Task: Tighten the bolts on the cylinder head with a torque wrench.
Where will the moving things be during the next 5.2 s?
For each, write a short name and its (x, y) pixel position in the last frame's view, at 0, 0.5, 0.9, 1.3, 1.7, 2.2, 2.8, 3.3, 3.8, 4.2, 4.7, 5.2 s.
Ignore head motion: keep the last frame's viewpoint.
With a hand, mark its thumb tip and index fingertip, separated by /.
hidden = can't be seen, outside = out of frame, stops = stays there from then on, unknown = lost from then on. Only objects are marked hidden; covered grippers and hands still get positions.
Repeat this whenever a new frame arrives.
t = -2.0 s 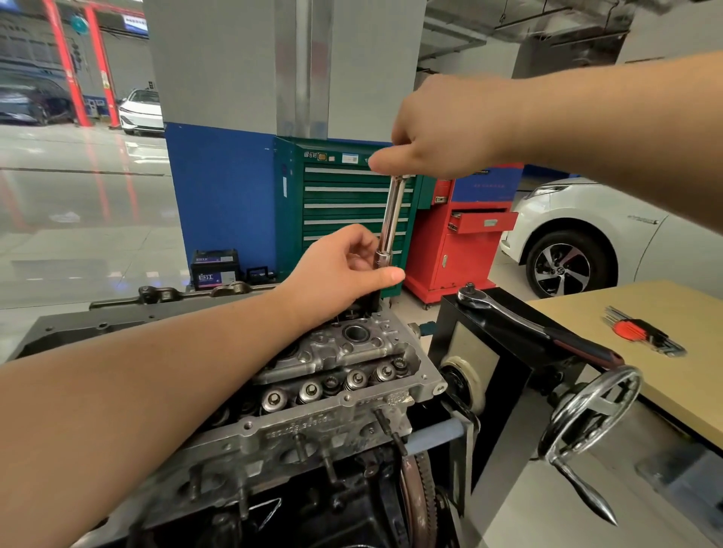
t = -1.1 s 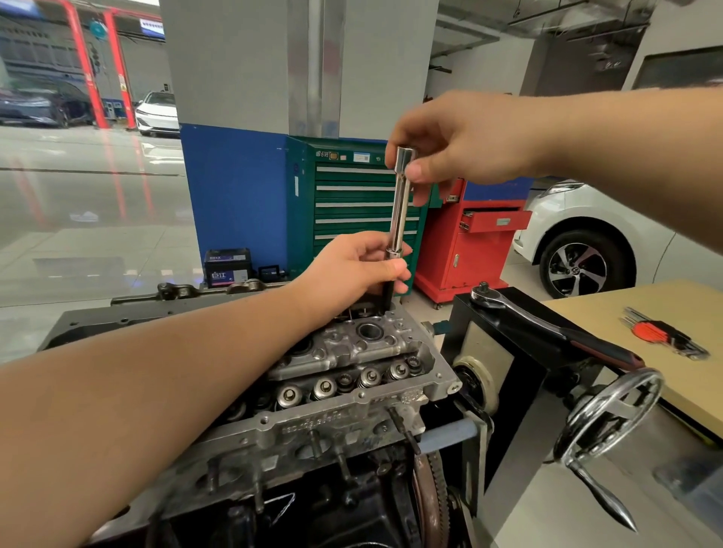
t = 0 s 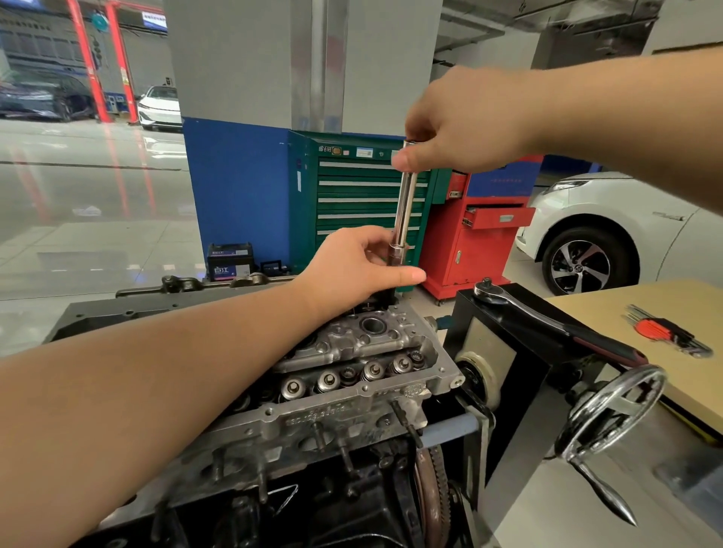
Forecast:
left hand: (422, 274)/(407, 256) (418, 274)/(401, 253) (418, 270)/(412, 246) (411, 267)/(409, 248) (405, 268)/(408, 252) (404, 267)/(399, 242) (399, 267)/(407, 255) (399, 265)/(396, 261) (404, 268)/(395, 259) (404, 266)/(402, 249) (400, 262)/(396, 263) (405, 269)/(399, 268)
right hand: (394, 157)/(448, 155) (396, 149)/(458, 156) (399, 154)/(442, 162) (398, 161)/(423, 159) (397, 154)/(394, 159) (402, 160)/(408, 156) (403, 106)/(397, 156) (375, 124)/(380, 164) (380, 127)/(374, 170) (400, 149)/(420, 169) (392, 143)/(405, 184) (400, 128)/(363, 156)

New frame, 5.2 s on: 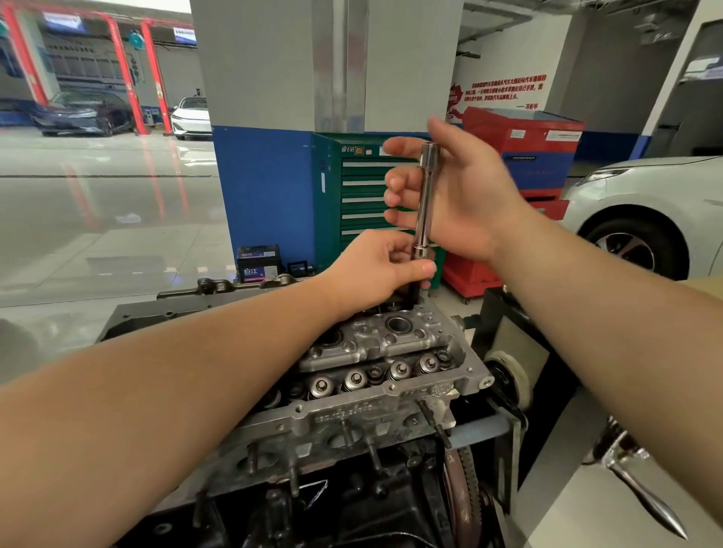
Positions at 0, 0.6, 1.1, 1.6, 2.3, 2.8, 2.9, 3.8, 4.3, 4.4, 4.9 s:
left hand: (430, 268)/(424, 267) (432, 273)/(426, 258) (444, 279)/(429, 254) (435, 269)/(437, 249) (422, 262)/(426, 256) (424, 261)/(435, 252) (426, 257)/(438, 244) (435, 256)/(434, 252) (449, 138)/(440, 143) (464, 125)/(452, 144) (467, 118)/(453, 164)
right hand: (423, 126)/(386, 156) (415, 203)/(414, 193) (411, 218)/(430, 210) (430, 220)/(419, 203) (426, 207)/(425, 194) (440, 177)/(420, 155) (436, 179)/(427, 164) (406, 178)/(433, 175) (429, 254)/(410, 237) (426, 256)/(403, 248) (414, 269)/(409, 241)

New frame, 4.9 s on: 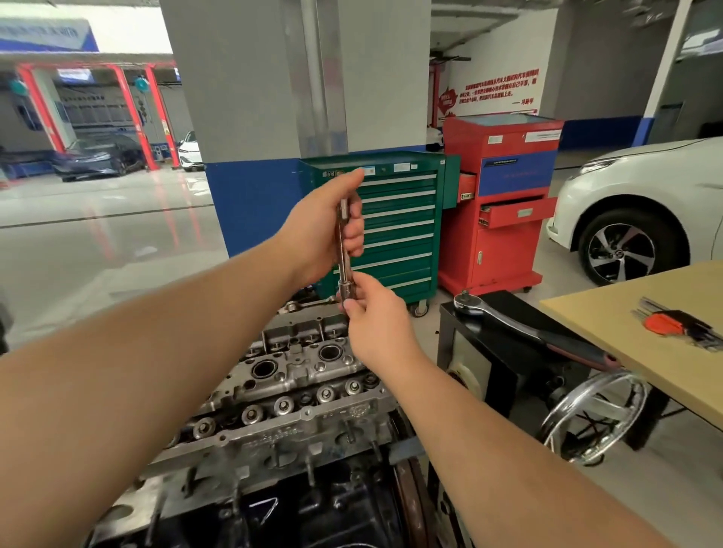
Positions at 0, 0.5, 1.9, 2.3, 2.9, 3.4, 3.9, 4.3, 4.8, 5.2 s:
chrome extension bar with black bit socket: (343, 259) (355, 258) (356, 270) (346, 275) (354, 267) (340, 264) (345, 272) (352, 269) (347, 268) (345, 268)
ratchet wrench with red and black handle: (535, 333) (535, 333) (535, 333) (535, 333) (535, 333) (535, 333) (535, 333) (535, 333) (534, 333) (509, 341)
left hand: (361, 173)/(352, 213) (366, 176)/(367, 215) (375, 188)/(366, 209) (369, 202)/(346, 225) (363, 196)/(365, 220) (350, 181)/(356, 202) (376, 200)/(338, 220) (385, 208)/(360, 212) (378, 212)/(351, 232) (360, 248)/(357, 249)
right hand: (345, 300)/(343, 275) (362, 303)/(354, 301) (366, 310)/(363, 303) (342, 299)/(343, 293) (359, 298)/(359, 301) (355, 301)/(347, 304) (340, 298)/(339, 289) (370, 291)/(356, 303) (454, 304)/(475, 278) (440, 327)/(439, 302)

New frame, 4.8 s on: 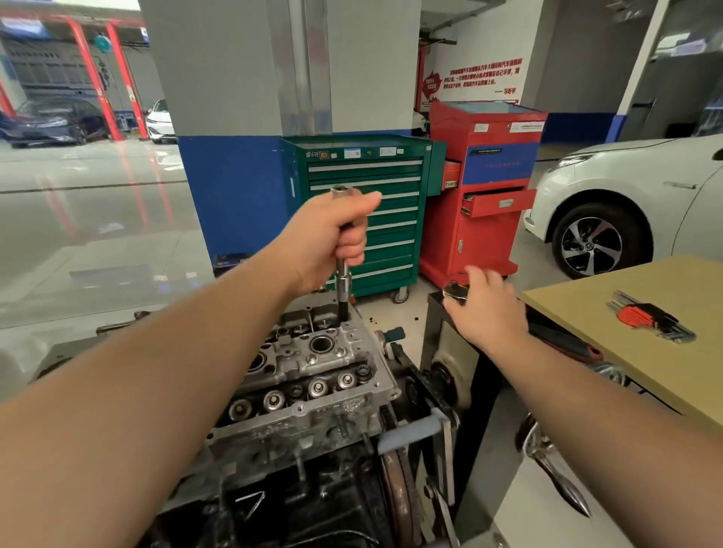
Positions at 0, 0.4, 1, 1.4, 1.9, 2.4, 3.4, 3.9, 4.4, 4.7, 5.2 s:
ratchet wrench with red and black handle: (523, 325) (497, 333) (417, 184) (394, 166) (376, 160) (356, 174) (366, 189) (358, 183) (384, 186) (384, 177) (362, 181)
left hand: (376, 199)/(348, 220) (356, 236)/(352, 237) (358, 260)/(358, 263) (359, 260)/(358, 265) (352, 261)/(356, 261) (350, 256)/(357, 255) (355, 260)/(362, 258) (352, 256)/(358, 255) (361, 244)/(350, 263) (359, 250)/(355, 264) (360, 235)/(347, 262)
right hand: (444, 295)/(466, 269) (429, 318)/(429, 292) (342, 110)/(375, 181) (317, 138)/(375, 184) (304, 152)/(366, 204) (310, 132)/(323, 163) (334, 183)/(349, 158) (329, 188)/(331, 171) (338, 193)/(310, 182) (342, 190)/(321, 164) (329, 204)/(297, 182)

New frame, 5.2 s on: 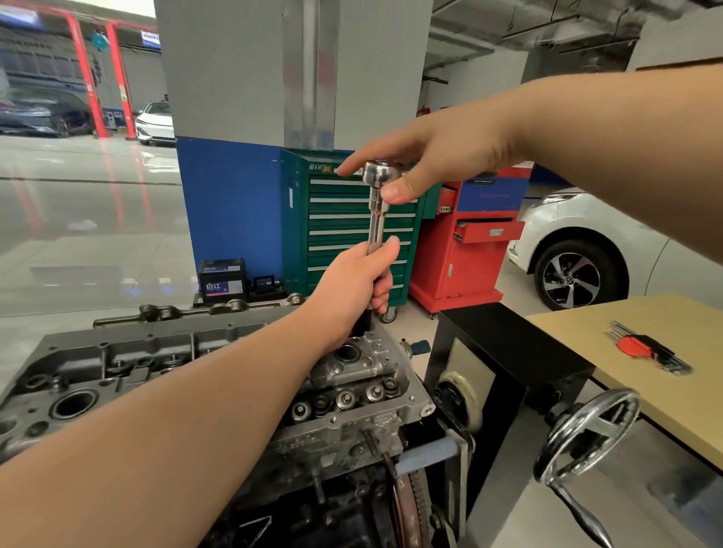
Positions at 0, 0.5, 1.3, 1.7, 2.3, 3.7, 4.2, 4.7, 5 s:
chrome extension bar with black bit socket: (372, 263) (377, 264) (373, 259) (381, 256) (382, 254) (372, 258) (372, 259) (377, 260) (353, 229)
ratchet wrench with red and black handle: (463, 169) (471, 182) (465, 179) (473, 167) (477, 170) (534, 335) (532, 349) (545, 349) (545, 349)
left hand: (398, 240)/(382, 267) (399, 246)/(389, 271) (398, 246)/(389, 271) (401, 248)/(395, 273) (401, 247)/(397, 272) (391, 242)/(388, 269) (391, 242)/(391, 268) (377, 251)/(386, 244) (357, 211)/(367, 203)
right hand: (380, 203)/(343, 179) (375, 187)/(356, 170) (360, 182)/(369, 187) (374, 174)/(370, 193) (373, 149)/(379, 194) (469, 316)/(465, 300) (467, 313)/(456, 296) (361, 303)/(374, 310) (342, 270)/(355, 281)

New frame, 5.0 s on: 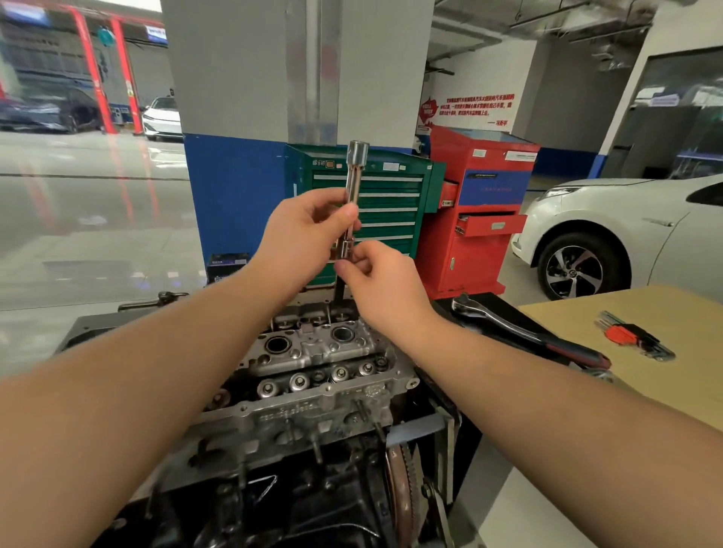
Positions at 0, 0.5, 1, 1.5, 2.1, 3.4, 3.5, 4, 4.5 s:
chrome extension bar with black bit socket: (347, 224) (304, 239) stops
left hand: (350, 208)/(359, 200) (307, 222)/(310, 208) (303, 227)/(310, 216) (302, 233)/(311, 216) (312, 248)/(314, 223) (311, 253)/(306, 217) (312, 253)/(310, 220) (318, 250)/(316, 224) (319, 256)/(312, 225)
right hand: (337, 261)/(348, 270) (297, 273)/(305, 279) (299, 278)/(305, 279) (300, 278)/(309, 283) (300, 295)/(299, 295) (306, 298)/(298, 294) (306, 298)/(301, 291) (296, 299)/(304, 293) (288, 300)/(307, 298)

